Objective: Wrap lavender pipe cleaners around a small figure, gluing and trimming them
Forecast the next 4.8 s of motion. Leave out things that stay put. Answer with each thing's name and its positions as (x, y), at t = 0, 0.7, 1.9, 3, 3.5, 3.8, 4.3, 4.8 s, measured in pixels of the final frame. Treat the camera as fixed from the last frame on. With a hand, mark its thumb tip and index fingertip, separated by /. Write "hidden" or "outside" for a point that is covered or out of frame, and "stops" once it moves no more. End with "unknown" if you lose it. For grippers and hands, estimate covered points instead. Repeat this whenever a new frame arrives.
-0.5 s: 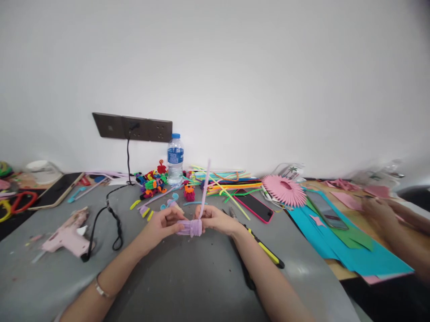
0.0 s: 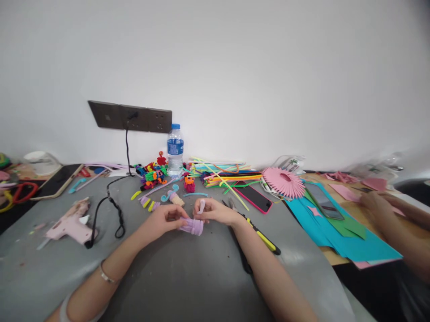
lavender pipe cleaner figure with a long loose end: (193, 226) (189, 213) (188, 209) (182, 203) (183, 201) stops
left hand: (189, 223)/(188, 221) (189, 220)/(184, 208) (189, 214)/(186, 200) (182, 208)/(178, 192) stops
right hand: (194, 218)/(197, 215) (195, 212)/(197, 208) (194, 209)/(197, 206) (189, 209)/(190, 199) (188, 209)/(193, 201) stops

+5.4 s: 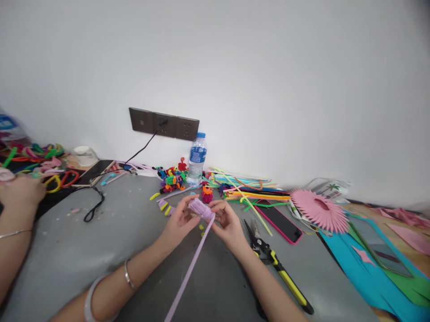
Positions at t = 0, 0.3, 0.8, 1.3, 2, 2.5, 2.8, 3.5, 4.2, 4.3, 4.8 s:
lavender pipe cleaner figure with a long loose end: (202, 210) (206, 206) (217, 198) (217, 196) (217, 197) (215, 197) (213, 199) (202, 210) (203, 216) stops
left hand: (200, 216)/(198, 198) (191, 205)/(192, 199) (176, 191)/(178, 197) (182, 196)/(182, 201) (186, 201)/(181, 199) (189, 203)/(185, 217) (192, 206)/(190, 197) (200, 219)/(197, 195) (198, 222)/(204, 202) stops
right hand: (207, 220)/(213, 214) (211, 218)/(218, 210) (220, 208)/(225, 203) (222, 207)/(224, 202) (222, 207)/(224, 204) (220, 208)/(223, 204) (219, 209)/(221, 204) (207, 221)/(210, 215) stops

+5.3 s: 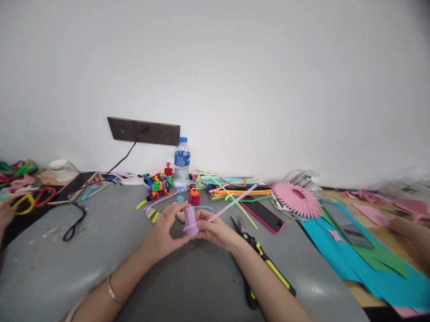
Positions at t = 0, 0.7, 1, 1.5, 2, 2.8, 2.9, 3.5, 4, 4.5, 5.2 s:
lavender pipe cleaner figure with a long loose end: (191, 221) (193, 221) (193, 222) (192, 226) (193, 230) (195, 224) (195, 221) (193, 223) (193, 218) (191, 225) (192, 226)
left hand: (188, 230)/(188, 206) (187, 229)/(187, 204) (183, 227)/(187, 208) (184, 228)/(188, 212) (186, 235)/(187, 217) (188, 245)/(187, 211) (188, 239)/(188, 214) (191, 240)/(189, 208) (189, 234)/(188, 205) (188, 237)/(191, 208) (188, 238)/(189, 231)
right hand: (195, 225)/(198, 222) (197, 224)/(198, 220) (196, 226)/(195, 219) (196, 228)/(195, 222) (197, 232)/(190, 224) (199, 225)/(193, 216) (199, 224)/(193, 214) (197, 226)/(193, 218) (197, 220)/(195, 216) (194, 228)/(197, 225) (194, 230)/(192, 226)

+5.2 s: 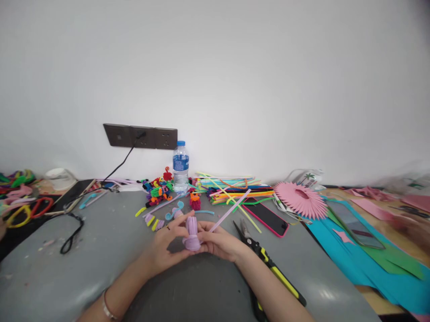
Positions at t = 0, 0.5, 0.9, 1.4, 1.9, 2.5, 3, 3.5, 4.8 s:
left hand: (189, 248)/(189, 240) (190, 252)/(192, 240) (190, 252)/(192, 242) (190, 249)/(192, 240) (190, 251)/(191, 241) (189, 251)/(189, 243) (192, 254)/(191, 242) (191, 253)/(193, 244) (192, 247)/(186, 210)
right hand: (195, 238)/(193, 234) (196, 240)/(188, 232) (196, 241)/(188, 233) (196, 239)/(189, 232) (196, 239)/(192, 232) (197, 240)/(207, 239) (198, 240)/(210, 238) (199, 240)/(207, 239) (195, 234)/(198, 228)

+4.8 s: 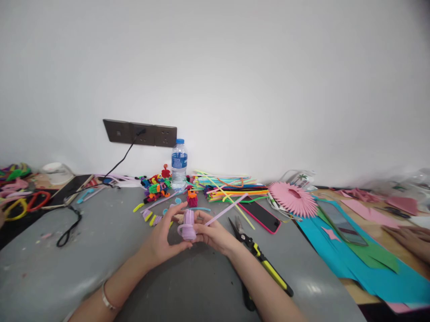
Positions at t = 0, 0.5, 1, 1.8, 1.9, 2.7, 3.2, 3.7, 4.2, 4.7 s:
left hand: (189, 240)/(184, 206) (189, 243)/(182, 206) (189, 242)/(184, 209) (187, 242)/(185, 215) (188, 242)/(185, 216) (189, 240)/(188, 228) (188, 241)/(185, 235) (188, 241)/(183, 239) stops

